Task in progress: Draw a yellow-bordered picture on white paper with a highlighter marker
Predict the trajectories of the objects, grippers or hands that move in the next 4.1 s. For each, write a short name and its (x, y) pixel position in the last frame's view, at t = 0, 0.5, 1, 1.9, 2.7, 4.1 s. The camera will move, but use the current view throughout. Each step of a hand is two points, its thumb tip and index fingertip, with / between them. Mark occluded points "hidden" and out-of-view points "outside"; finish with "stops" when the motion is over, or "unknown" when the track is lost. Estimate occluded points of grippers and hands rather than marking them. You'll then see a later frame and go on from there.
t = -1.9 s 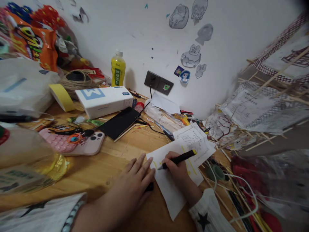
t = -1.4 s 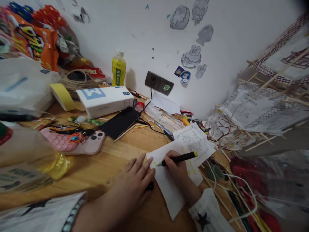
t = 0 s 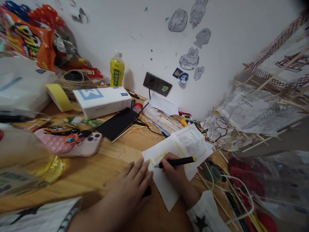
white paper with yellow drawing: (170, 168) (170, 168) (170, 168) (163, 159) stops
right hand: (162, 160)/(162, 168) (163, 162)/(165, 170) (164, 164)/(165, 170) (161, 161)/(162, 168) (163, 163)/(165, 170) (166, 168)/(166, 170)

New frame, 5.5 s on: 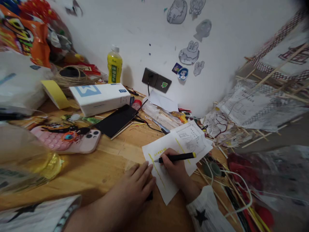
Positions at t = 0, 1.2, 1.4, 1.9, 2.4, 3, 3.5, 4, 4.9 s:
white paper with yellow drawing: (168, 164) (168, 165) (168, 165) (168, 165) (168, 165) (168, 165) (168, 165) (168, 165) (161, 154)
right hand: (162, 156)/(163, 163) (164, 157)/(165, 164) (164, 157)/(165, 165) (164, 158)/(166, 165) (164, 160)/(166, 166) (164, 162)/(167, 168) (164, 164)/(167, 169) (165, 166)/(168, 170) (162, 161)/(165, 167)

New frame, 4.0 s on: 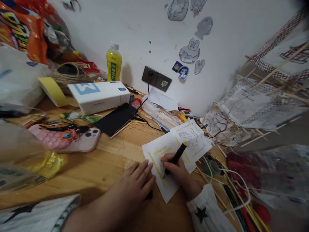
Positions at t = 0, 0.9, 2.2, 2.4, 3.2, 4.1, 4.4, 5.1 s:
black and yellow highlighter marker: (176, 158) (180, 161) (178, 161) (183, 162) (185, 171) (192, 177) (191, 174) (185, 165)
white paper with yellow drawing: (168, 164) (161, 153) (162, 153) (161, 153) (158, 156) (153, 180) (148, 176) (145, 181)
black marker cap: (150, 195) (150, 195) (150, 195) (150, 195) (137, 148) (160, 192) (160, 190) (156, 191)
left hand: (153, 200)/(155, 178) (155, 203)/(155, 182) (153, 201)/(154, 183) (150, 195)/(151, 184) (139, 145)/(139, 142) (162, 187)/(159, 188) (155, 190)/(165, 174) (150, 198)/(161, 180)
right hand: (165, 164)/(168, 168) (162, 159)/(165, 166) (162, 164)/(167, 170) (165, 157)/(166, 162) (183, 159)/(181, 153) (184, 159)/(183, 151) (178, 161)/(172, 154) (170, 157)/(170, 164)

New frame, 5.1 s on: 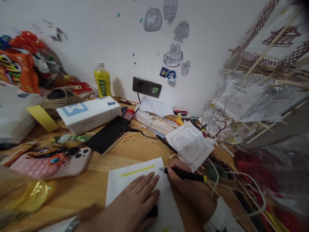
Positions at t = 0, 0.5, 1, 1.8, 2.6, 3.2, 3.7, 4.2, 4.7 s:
black marker cap: (153, 211) (153, 212) (152, 212) (153, 212) (153, 212) (152, 212) (153, 212) (151, 203) (151, 203)
left hand: (149, 218)/(161, 195) (148, 218)/(161, 196) (147, 219)/(161, 194) (147, 219)/(160, 194) (148, 217)/(161, 195) (147, 218)/(159, 196) (148, 218)/(160, 195) (147, 205)/(158, 187) (146, 206)/(159, 187)
right hand: (168, 168)/(169, 176) (167, 169)/(166, 174) (169, 169)/(169, 176) (169, 169)/(171, 177) (170, 169)/(174, 177) (170, 172)/(174, 180) (170, 173)/(174, 181) (171, 170)/(174, 178) (168, 171)/(171, 179)

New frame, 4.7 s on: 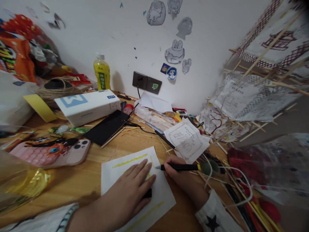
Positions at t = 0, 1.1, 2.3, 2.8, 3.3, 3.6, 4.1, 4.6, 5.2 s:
black marker cap: (148, 193) (148, 194) (148, 194) (146, 187) stops
left hand: (143, 196)/(156, 179) (143, 198)/(155, 179) (142, 197)/(156, 178) (143, 190)/(152, 173) stops
right hand: (165, 165)/(167, 171) (166, 165)/(169, 172) (166, 169)/(169, 174) (167, 166)/(170, 173) (165, 167)/(169, 173) (165, 167)/(169, 173) (167, 169)/(169, 174) stops

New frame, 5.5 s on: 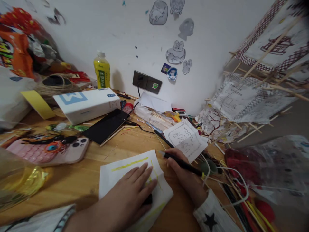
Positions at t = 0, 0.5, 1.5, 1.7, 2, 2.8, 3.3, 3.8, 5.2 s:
black and yellow highlighter marker: (183, 164) (179, 157) (177, 159) stops
left hand: (144, 202)/(157, 182) (146, 209)/(156, 188) (142, 208)/(155, 189) (143, 209)/(155, 190) (142, 211)/(155, 190) (143, 209)/(155, 190) (144, 207)/(155, 190) (143, 201)/(155, 182) (143, 202)/(155, 181)
right hand: (168, 158)/(166, 154) (164, 160)/(163, 161) (162, 162)/(160, 162) (161, 162)/(160, 162) (162, 162)/(161, 163) (162, 163)/(161, 165) stops

